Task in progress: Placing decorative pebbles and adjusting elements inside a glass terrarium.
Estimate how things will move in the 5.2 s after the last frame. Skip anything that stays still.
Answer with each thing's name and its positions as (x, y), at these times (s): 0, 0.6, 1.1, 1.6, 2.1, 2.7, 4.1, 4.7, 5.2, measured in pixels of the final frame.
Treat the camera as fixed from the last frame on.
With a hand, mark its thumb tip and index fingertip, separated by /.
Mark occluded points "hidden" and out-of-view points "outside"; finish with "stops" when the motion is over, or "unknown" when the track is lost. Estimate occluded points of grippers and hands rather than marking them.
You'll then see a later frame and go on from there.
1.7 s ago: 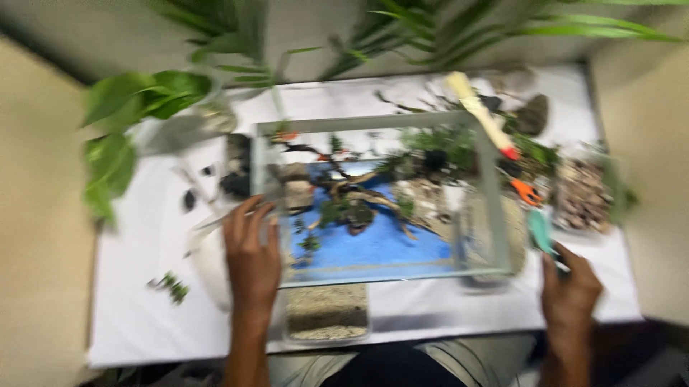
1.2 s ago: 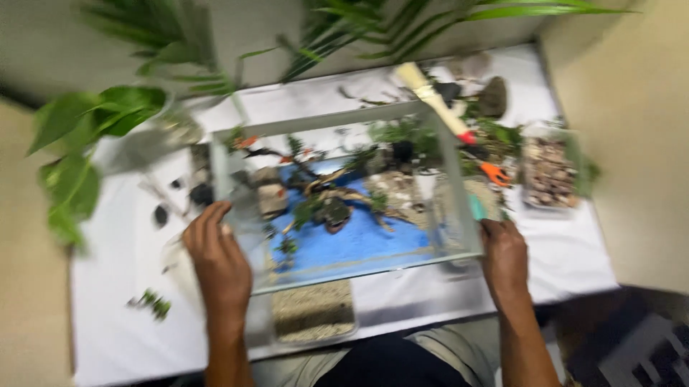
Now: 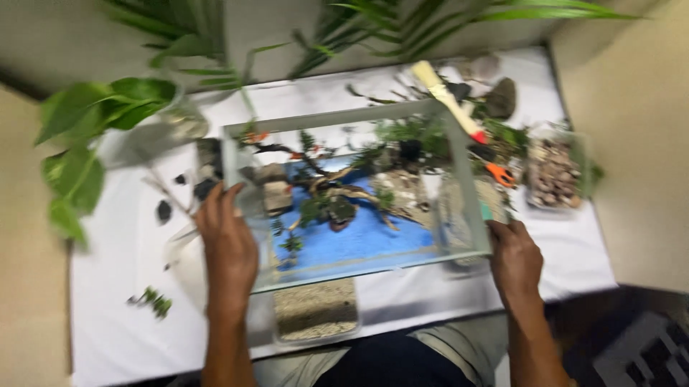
teal plastic scoop: (487, 213) (479, 217) (482, 219) (492, 226) (512, 221) (506, 230) (465, 217) stops
left hand: (234, 222)/(241, 187) (239, 211)/(241, 187) (239, 210)/(241, 188) (236, 211)/(225, 182) (227, 213)/(220, 183) (224, 211)/(219, 186) (212, 206)/(211, 175) (215, 207)/(214, 177) (214, 208)/(215, 179)
right hand: (492, 236)/(489, 226) (493, 244)/(482, 235) (484, 231)/(481, 226) (494, 245)/(493, 233) (518, 236)/(520, 227) (494, 255)/(490, 224) (305, 230)/(292, 220) (303, 226)/(299, 224) (304, 216)/(302, 224)

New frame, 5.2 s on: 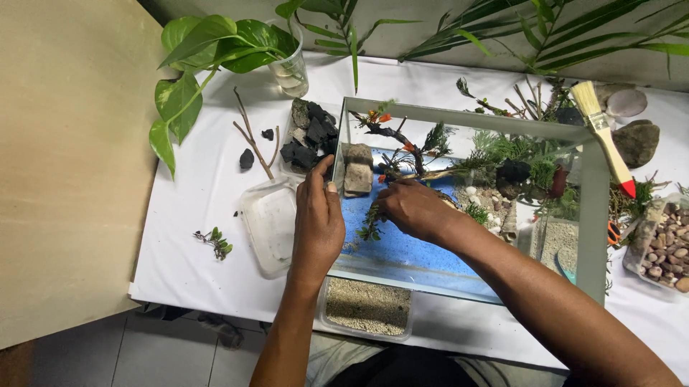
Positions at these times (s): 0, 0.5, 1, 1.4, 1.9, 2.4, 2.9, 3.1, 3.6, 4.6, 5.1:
left hand: (325, 185)/(331, 155) (327, 186)/(330, 156) (326, 185)/(330, 153) (331, 185)/(331, 158) (331, 188)/(330, 157) (338, 189)/(336, 163) (382, 215)/(376, 187) (383, 236)/(369, 188) (387, 231)/(380, 207) (388, 235)/(384, 178) (327, 188)/(318, 154)
right hand: (387, 212)/(382, 218) (389, 210)/(385, 217) (386, 217)/(379, 215) (445, 208)/(424, 184) (521, 232)/(517, 211) (506, 212)/(504, 194) (430, 184)/(434, 173) (422, 187)/(424, 177) (423, 183)/(424, 182) (428, 186)/(433, 181) (484, 209)/(484, 193)

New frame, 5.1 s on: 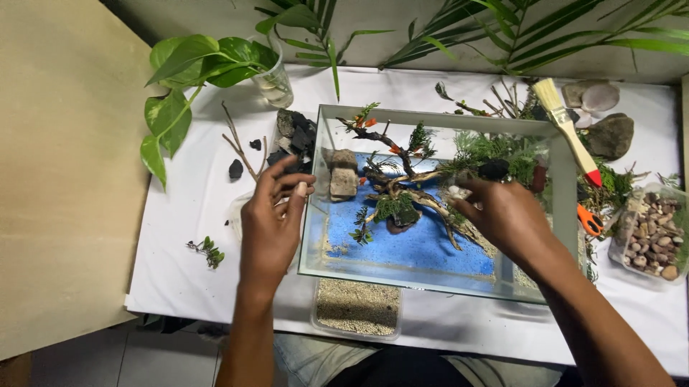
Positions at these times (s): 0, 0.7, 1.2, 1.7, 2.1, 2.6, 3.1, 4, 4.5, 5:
small pinkish pebble: hidden hidden hidden hidden hidden hidden outside (486, 213) (412, 192) (406, 192)
left hand: (300, 191)/(291, 159) (311, 189)/(322, 169) (318, 189)/(329, 169) (311, 189)/(323, 169) (312, 189)/(324, 170) (316, 186)/(329, 167) (312, 188)/(322, 170) (485, 221)/(487, 214) (409, 201)/(403, 188) (401, 200)/(402, 194)
right hand: (457, 206)/(458, 190) (492, 220)/(489, 205) outside (664, 226)/(656, 225) (662, 229)/(653, 232) unknown

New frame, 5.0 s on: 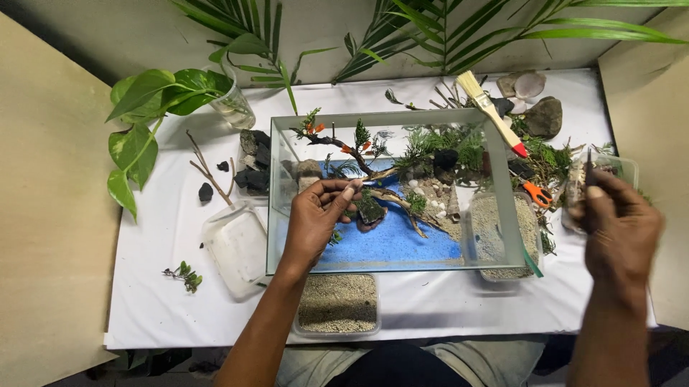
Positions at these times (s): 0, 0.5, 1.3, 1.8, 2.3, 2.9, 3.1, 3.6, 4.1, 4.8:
dark metal tweezers: (589, 172) (357, 180) (333, 183) (342, 171) (384, 250) (354, 242) (349, 240) (340, 236) (336, 231) (329, 233)
small pinkish pebble: (356, 184) (332, 189) (311, 190) hidden hidden (330, 236) (328, 228) (323, 223) (320, 222) hidden
left hand: (352, 191)/(354, 186) (329, 195)/(326, 191) (301, 198)/(304, 185) (272, 198)/(273, 182) (269, 194)/(272, 181) (274, 197)/(277, 183) (274, 197)/(276, 182) (273, 195)/(277, 182) (274, 195)/(278, 180) (284, 196)/(290, 183)
right hand: (589, 189)/(590, 174) (380, 197)/(367, 185) (347, 186)/(337, 184) (353, 177)/(346, 173) (393, 251)/(391, 246) (356, 249)/(358, 246) (354, 254)/(356, 250) (354, 249)/(355, 253) (350, 258)/(353, 257) (338, 244)/(343, 255)

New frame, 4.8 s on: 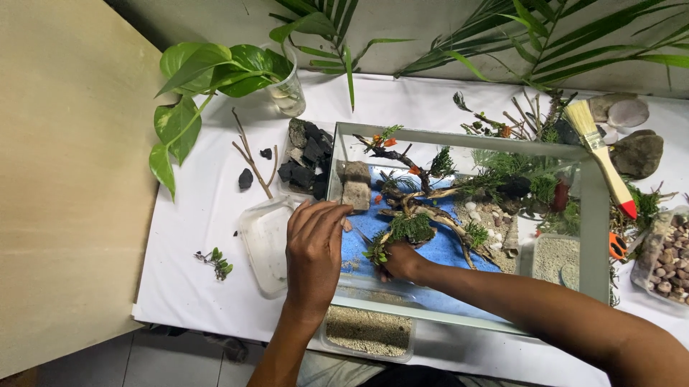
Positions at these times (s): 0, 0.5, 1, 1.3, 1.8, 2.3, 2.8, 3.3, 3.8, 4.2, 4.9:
dark metal tweezers: (366, 242) (360, 242) (368, 238) (362, 233) (361, 240) (364, 233) hidden hidden hidden (346, 163) (343, 160)
left hand: (340, 220)/(350, 208) (342, 219)/(349, 207) (342, 219)/(349, 204) (341, 221)/(349, 205) (342, 220)/(349, 205) (341, 220)/(348, 203) (344, 222)/(351, 204) (402, 240)/(408, 212) (422, 250)/(431, 234) (356, 189)/(343, 175) (345, 182)/(334, 169)
right hand: (375, 256)/(377, 268) (369, 256)/(369, 271) (379, 258)/(378, 264) (371, 254)/(371, 259) (374, 262)/(373, 265) (376, 265)/(375, 266) (384, 261)/(381, 259) (453, 275)/(429, 262) (521, 268)/(520, 239) outside outside

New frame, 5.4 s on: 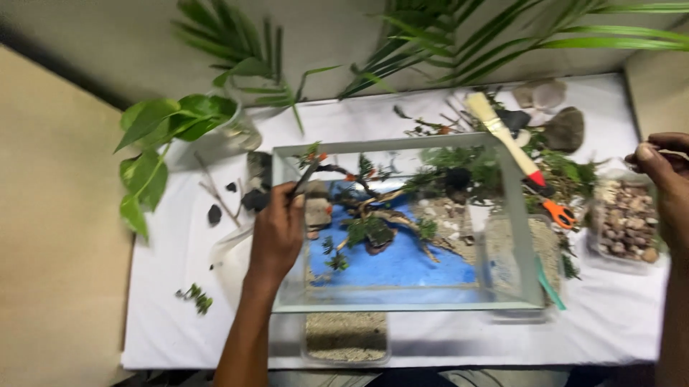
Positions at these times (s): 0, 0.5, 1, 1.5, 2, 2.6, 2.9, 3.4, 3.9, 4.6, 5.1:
small brown pebble: (633, 159) hidden hidden hidden hidden (331, 239) (328, 235) (321, 230) (321, 230) hidden hidden
right hand: (641, 150)/(652, 138) (384, 276)/(382, 272) (353, 275)/(354, 274) (367, 271)/(348, 261) (353, 269)/(350, 270) (351, 274)/(350, 267) (349, 272)/(351, 270) (330, 274)/(342, 278) (330, 272)/(345, 276) (340, 272)/(343, 271) (333, 272)/(341, 280)

